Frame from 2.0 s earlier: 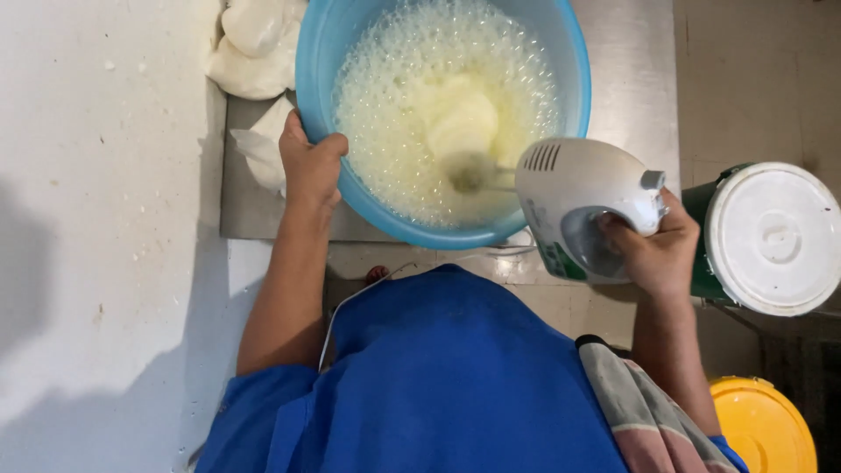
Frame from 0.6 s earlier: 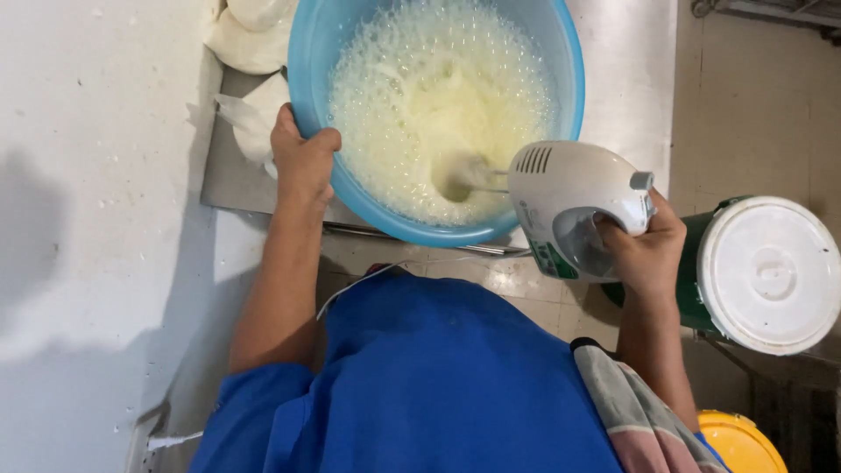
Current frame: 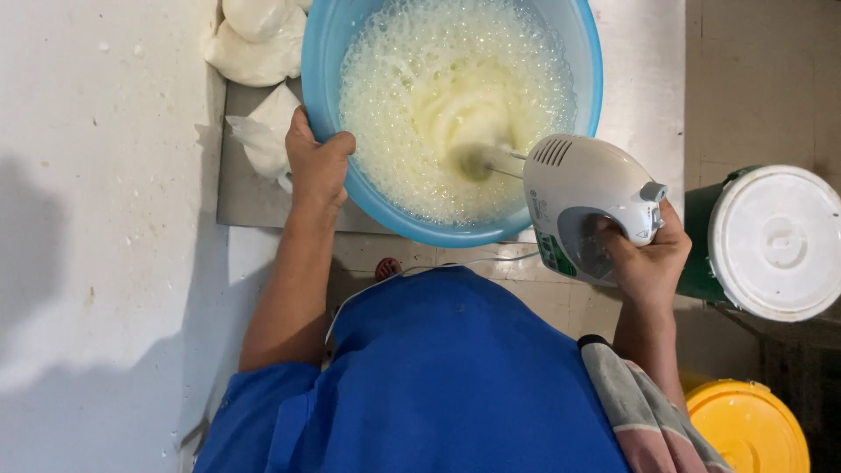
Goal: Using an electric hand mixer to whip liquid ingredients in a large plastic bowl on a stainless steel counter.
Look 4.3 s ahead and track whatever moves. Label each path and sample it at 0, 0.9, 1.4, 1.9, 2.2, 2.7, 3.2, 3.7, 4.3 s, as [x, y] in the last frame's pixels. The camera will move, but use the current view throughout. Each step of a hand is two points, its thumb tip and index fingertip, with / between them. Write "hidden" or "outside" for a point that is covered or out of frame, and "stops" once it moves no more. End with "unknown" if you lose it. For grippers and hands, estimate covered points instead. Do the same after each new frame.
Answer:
white electric hand mixer: [590, 204] [586, 204] [585, 204] [585, 208] [581, 193] [602, 176] [604, 182] [602, 200] [604, 186]
left hand: [356, 150]/[336, 115] [344, 138]/[333, 109] [344, 140]/[332, 112] [345, 141]/[334, 112] [344, 141]/[332, 115] [347, 136]/[335, 106] [347, 137]/[335, 101] stops
right hand: [594, 216]/[636, 178] [597, 223]/[618, 193] [597, 224]/[619, 188] [598, 225]/[620, 190] [601, 215]/[622, 177] [611, 210]/[633, 176] [616, 214]/[632, 189] [614, 218]/[630, 200] [611, 218]/[631, 197]

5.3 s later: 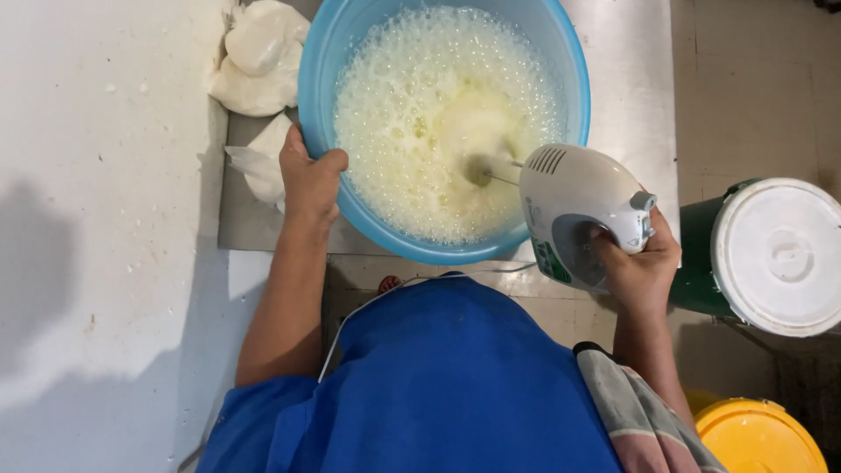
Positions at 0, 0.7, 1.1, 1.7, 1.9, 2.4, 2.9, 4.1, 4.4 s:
white electric hand mixer: [585, 212] [586, 213] [585, 213] [583, 215] [581, 217] [561, 216] [563, 218] [584, 203] [580, 208]
left hand: [350, 169]/[330, 132] [345, 171]/[324, 145] [343, 170]/[319, 148] [333, 161]/[320, 137] [334, 162]/[321, 136] [344, 164]/[326, 126] [345, 159]/[327, 123] stops
right hand: [587, 224]/[624, 185] [581, 227]/[624, 186] [588, 226]/[626, 189] [594, 233]/[612, 203] [592, 235]/[610, 206] [569, 230]/[606, 183] [567, 230]/[602, 191] [586, 220]/[614, 188] [588, 216]/[620, 176]

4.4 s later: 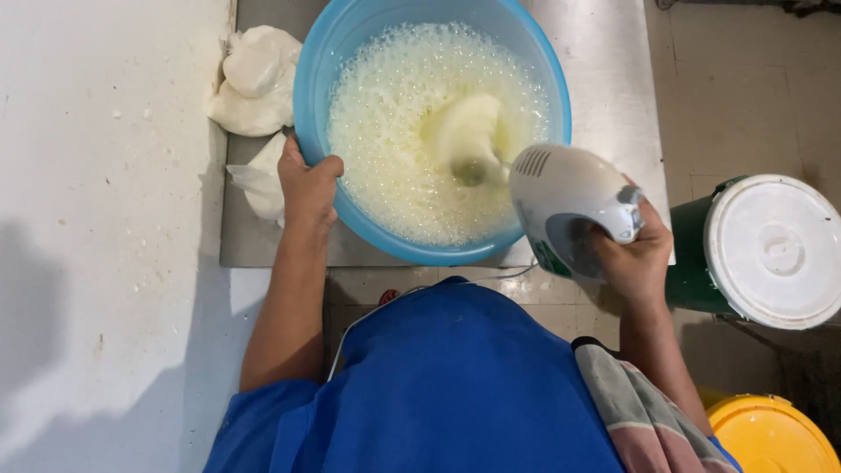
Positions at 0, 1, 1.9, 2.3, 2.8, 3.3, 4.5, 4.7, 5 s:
left hand: [348, 173]/[327, 134] [347, 174]/[326, 135] [346, 174]/[325, 140] [345, 172]/[325, 136] [343, 178]/[321, 150] [343, 176]/[324, 139] stops
right hand: [582, 216]/[610, 176] [574, 216]/[606, 175] [579, 223]/[607, 176] [568, 226]/[607, 183] [571, 225]/[610, 181] stops

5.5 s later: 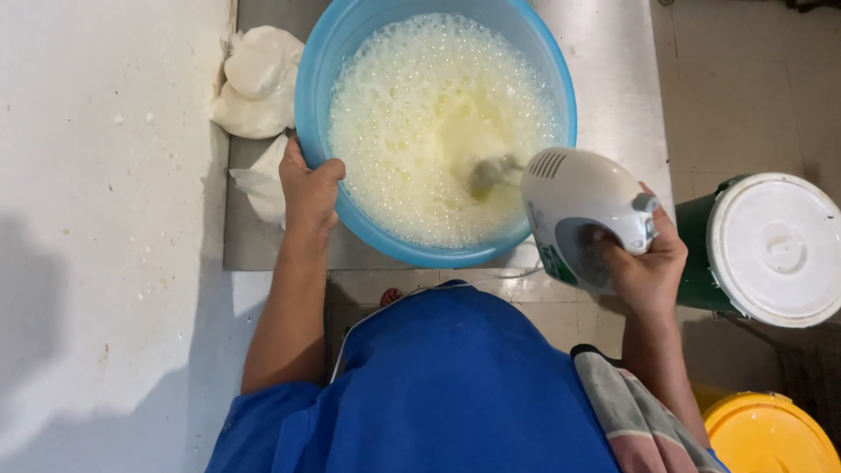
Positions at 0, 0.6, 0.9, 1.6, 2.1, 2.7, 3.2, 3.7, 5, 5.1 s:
white electric hand mixer: [587, 215] [595, 207] [577, 215] [589, 207] [598, 199] [579, 205] [583, 192] [587, 192] [570, 209] [570, 212]
right hand: [600, 235]/[626, 189] [610, 230]/[625, 201] [598, 229]/[617, 193] [587, 221]/[618, 182] [613, 223]/[620, 204] [605, 225]/[615, 198] [594, 206]/[618, 159] [598, 203]/[626, 157] [575, 222]/[608, 177] [574, 225]/[605, 179]

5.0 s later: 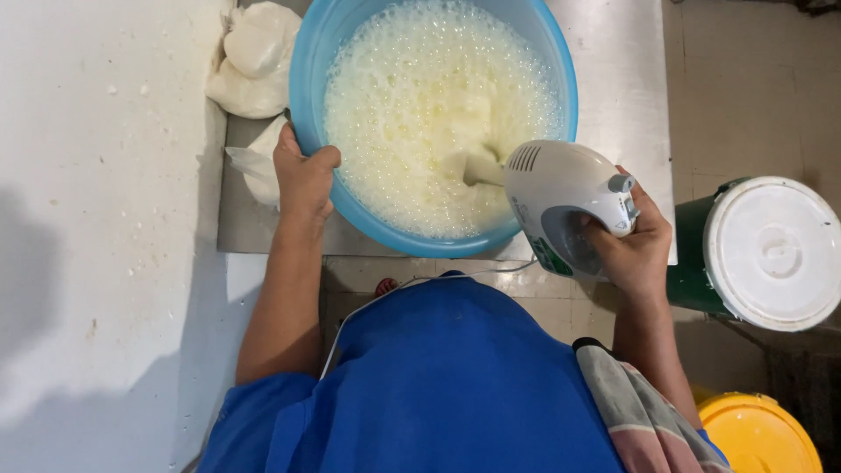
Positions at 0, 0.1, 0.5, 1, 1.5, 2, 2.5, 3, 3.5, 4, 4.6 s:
white electric hand mixer: [569, 205] [568, 208] [571, 206] [569, 208] [574, 195] [570, 190] [576, 193] [568, 198] [564, 189] [565, 183] [560, 180]
left hand: [343, 166]/[325, 129] [345, 165]/[326, 128] [345, 165]/[325, 135] [343, 163]/[323, 133] [334, 156]/[322, 121] [333, 155]/[323, 120] [333, 154]/[323, 117] [341, 164]/[321, 123] [341, 162]/[320, 118] [333, 149]/[323, 114] [335, 148]/[318, 105]
right hand: [573, 218]/[609, 173] [572, 221]/[605, 175] [573, 221]/[610, 176] [575, 221]/[611, 175] [587, 213]/[611, 169] [593, 202]/[602, 161] [598, 199]/[603, 160] [587, 207]/[612, 156] [579, 203]/[610, 153] [583, 205]/[599, 168] [579, 204]/[601, 152]

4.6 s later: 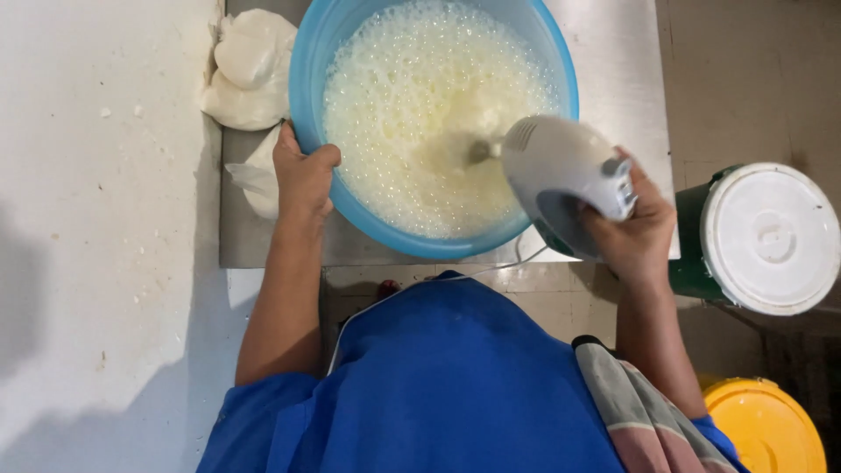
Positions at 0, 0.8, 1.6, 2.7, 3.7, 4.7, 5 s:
white electric hand mixer: [568, 183] [594, 191] [578, 199] [576, 204] [570, 195] [578, 182] [587, 178]
large blue plastic bowl: [434, 112] [447, 123] [453, 114] [453, 113] [449, 113] [443, 110] [441, 107]
left hand: [338, 159]/[319, 115] [359, 178]/[337, 140] [352, 153]/[342, 115] [350, 151]/[340, 112] [347, 150]/[335, 106] [342, 151]/[330, 113] [341, 151]/[328, 110]
right hand: [588, 205]/[609, 153] [609, 200]/[637, 148] [598, 214]/[621, 166] [591, 215]/[602, 180] [596, 206]/[609, 162] [600, 201]/[613, 160] [606, 199]/[619, 175]

